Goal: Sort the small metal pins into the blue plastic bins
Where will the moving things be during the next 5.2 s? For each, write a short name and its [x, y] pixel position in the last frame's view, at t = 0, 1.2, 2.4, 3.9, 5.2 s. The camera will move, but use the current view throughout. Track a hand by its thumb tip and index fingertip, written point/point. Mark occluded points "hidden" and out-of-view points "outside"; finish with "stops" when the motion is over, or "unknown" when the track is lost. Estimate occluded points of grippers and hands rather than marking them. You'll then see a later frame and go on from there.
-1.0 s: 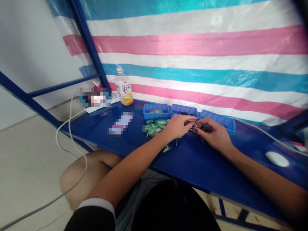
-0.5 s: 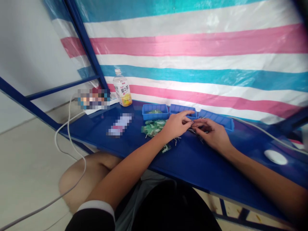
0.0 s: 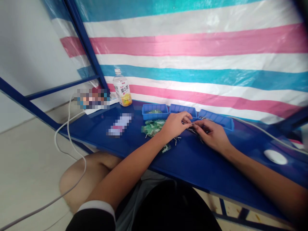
small metal pin: [194, 123] [205, 113] [206, 119] hidden hidden
left hand: [191, 125]/[193, 120] [189, 132]/[191, 126] [185, 128]/[191, 120] [193, 122]/[196, 113] [196, 122]/[199, 122]
right hand: [195, 127]/[192, 125] [205, 117]/[201, 120] [196, 130]/[190, 130] [195, 127]/[199, 118] [198, 125]/[196, 120]

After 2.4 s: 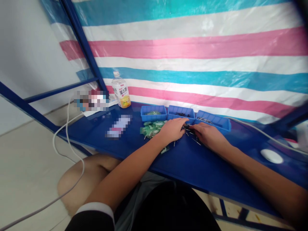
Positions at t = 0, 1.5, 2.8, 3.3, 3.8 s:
left hand: [184, 129]/[189, 121] [191, 123]/[193, 114] [194, 123]/[197, 123] [192, 123]/[193, 119] [184, 120]/[188, 119]
right hand: [195, 131]/[188, 131] [193, 128]/[197, 119] [195, 126]/[194, 121] [197, 122]/[194, 123] [197, 116]/[194, 122]

